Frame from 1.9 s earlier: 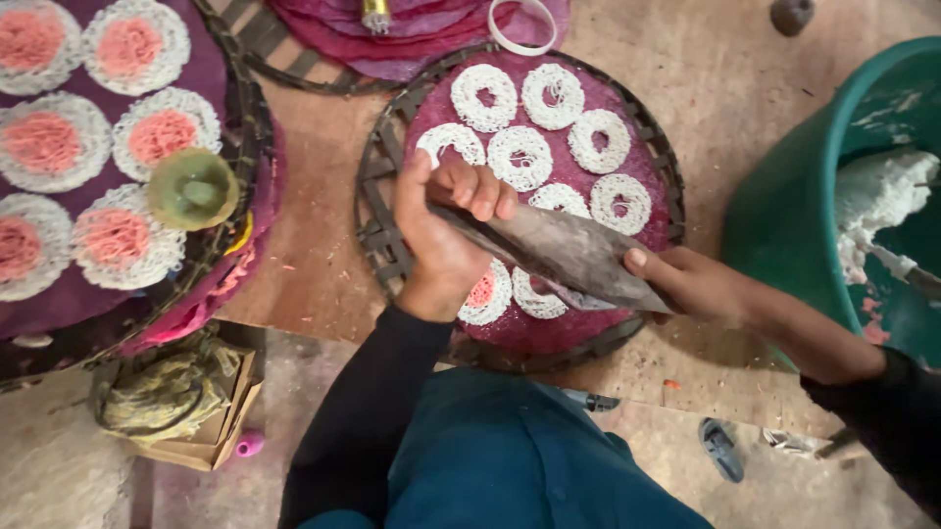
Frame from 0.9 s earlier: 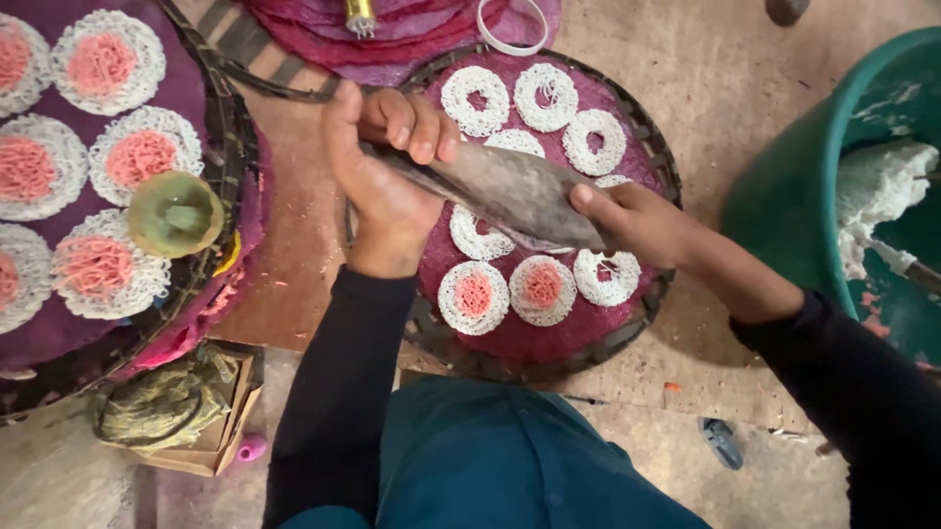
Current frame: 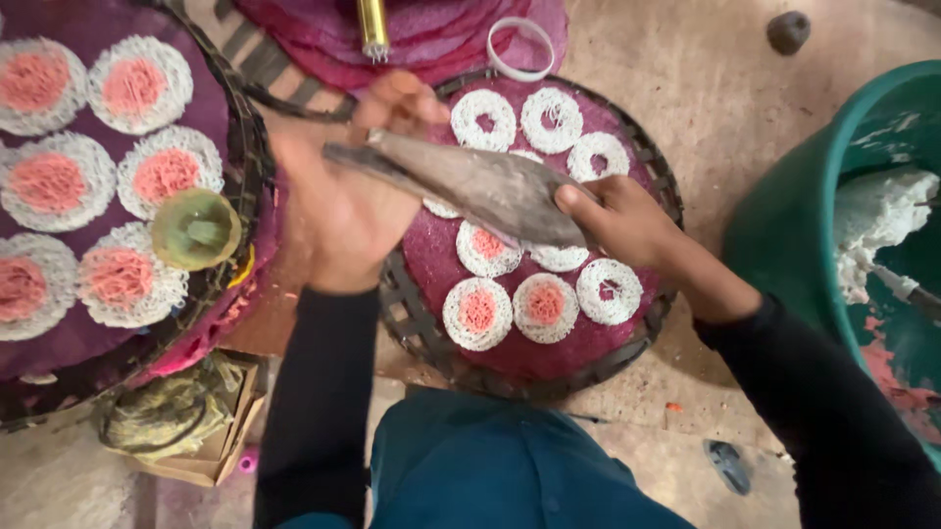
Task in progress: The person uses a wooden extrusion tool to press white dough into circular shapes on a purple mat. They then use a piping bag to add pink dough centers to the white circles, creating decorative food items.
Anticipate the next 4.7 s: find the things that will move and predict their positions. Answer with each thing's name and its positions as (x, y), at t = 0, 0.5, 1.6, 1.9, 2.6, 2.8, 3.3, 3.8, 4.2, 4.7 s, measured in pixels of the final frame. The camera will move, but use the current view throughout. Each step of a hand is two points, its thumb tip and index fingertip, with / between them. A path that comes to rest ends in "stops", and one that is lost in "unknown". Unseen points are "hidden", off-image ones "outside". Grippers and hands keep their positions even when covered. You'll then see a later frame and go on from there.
wooden press plunger with white piston: (493, 188) (757, 387) outside outside outside outside outside outside outside outside
wooden press base with red dough barrel: (470, 215) (572, 402) outside outside outside outside outside outside outside outside
wooden-handled spatula with pink dough: hidden outside outside outside outside outside (904, 410) outside (913, 483) (887, 468)
left hand: (334, 130)/(366, 172) (667, 334)/(642, 319) outside outside outside outside outside outside outside outside
right hand: (552, 191)/(578, 234) outside/(816, 153) outside outside outside outside outside outside outside outside

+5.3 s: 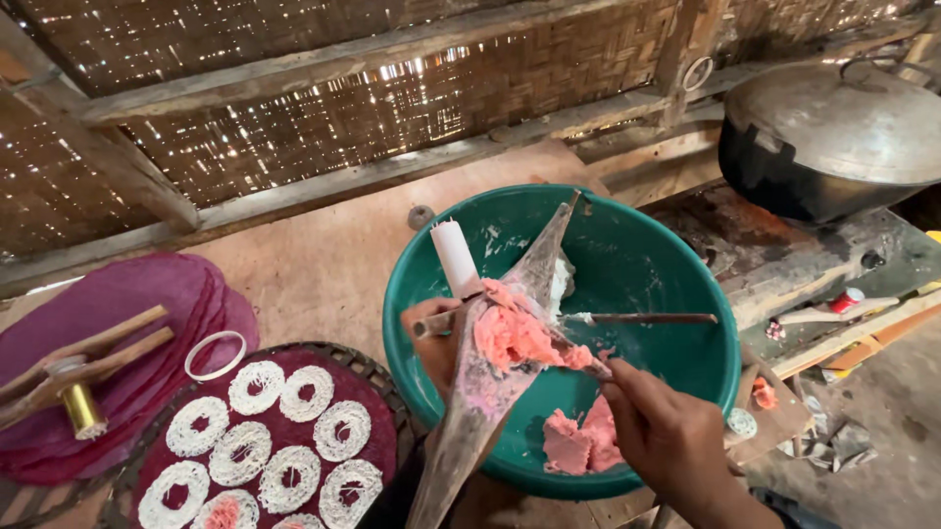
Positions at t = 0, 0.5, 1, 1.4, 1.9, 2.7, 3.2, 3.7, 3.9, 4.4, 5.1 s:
wooden press plunger with white piston: (468, 298) (416, 291) (343, 523) (357, 505) outside (404, 469) (408, 453) (435, 443) (422, 404) (327, 390) outside
wooden press base with red dough barrel: (497, 350) (357, 306) (183, 500) outside outside (352, 489) (360, 462) (389, 451) (379, 414) (294, 411) outside
wooden-handled spatula with pink dough: (640, 394) (756, 380) (714, 373) (714, 373) (714, 373) (714, 373) (714, 373) (714, 373) (714, 373) hidden hidden
round woven tray with purple mat and white dough rings: (265, 463) (265, 463) (265, 463) (265, 463) (265, 463) (275, 511) (292, 519) outside outside (275, 521) (275, 494)
left hand: (503, 285)/(496, 278) (433, 296)/(423, 285) (283, 389)/(273, 368) outside/(102, 527) outside (40, 522)/(27, 516) (73, 528)/outside outside outside outside outside
right hand: (609, 389)/(614, 365) (671, 392)/(682, 388) (464, 434)/(432, 444) (358, 489)/(326, 506) outside outside outside/(374, 498) outside/(401, 495) (385, 514)/(391, 464) (323, 517)/(331, 471) (248, 520)/outside

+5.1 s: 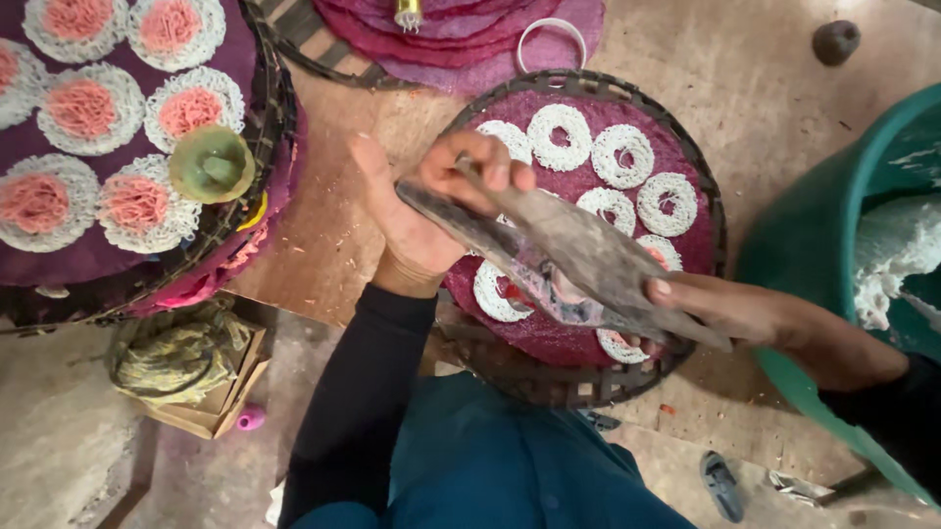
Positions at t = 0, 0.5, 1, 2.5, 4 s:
wooden press plunger with white piston: (588, 257) (531, 254) (518, 230) (571, 161) (525, 59)
wooden press base with red dough barrel: (544, 287) (515, 285) (486, 258) (561, 195) (518, 94)
left hand: (349, 143)/(476, 156) (382, 160)/(416, 196) (332, 137)/(388, 184) (454, 46)/(479, 84) outside
right hand: (655, 281)/(620, 318) (599, 285)/(616, 313) (595, 261)/(594, 257) (638, 181)/(652, 239) (583, 86)/(602, 133)

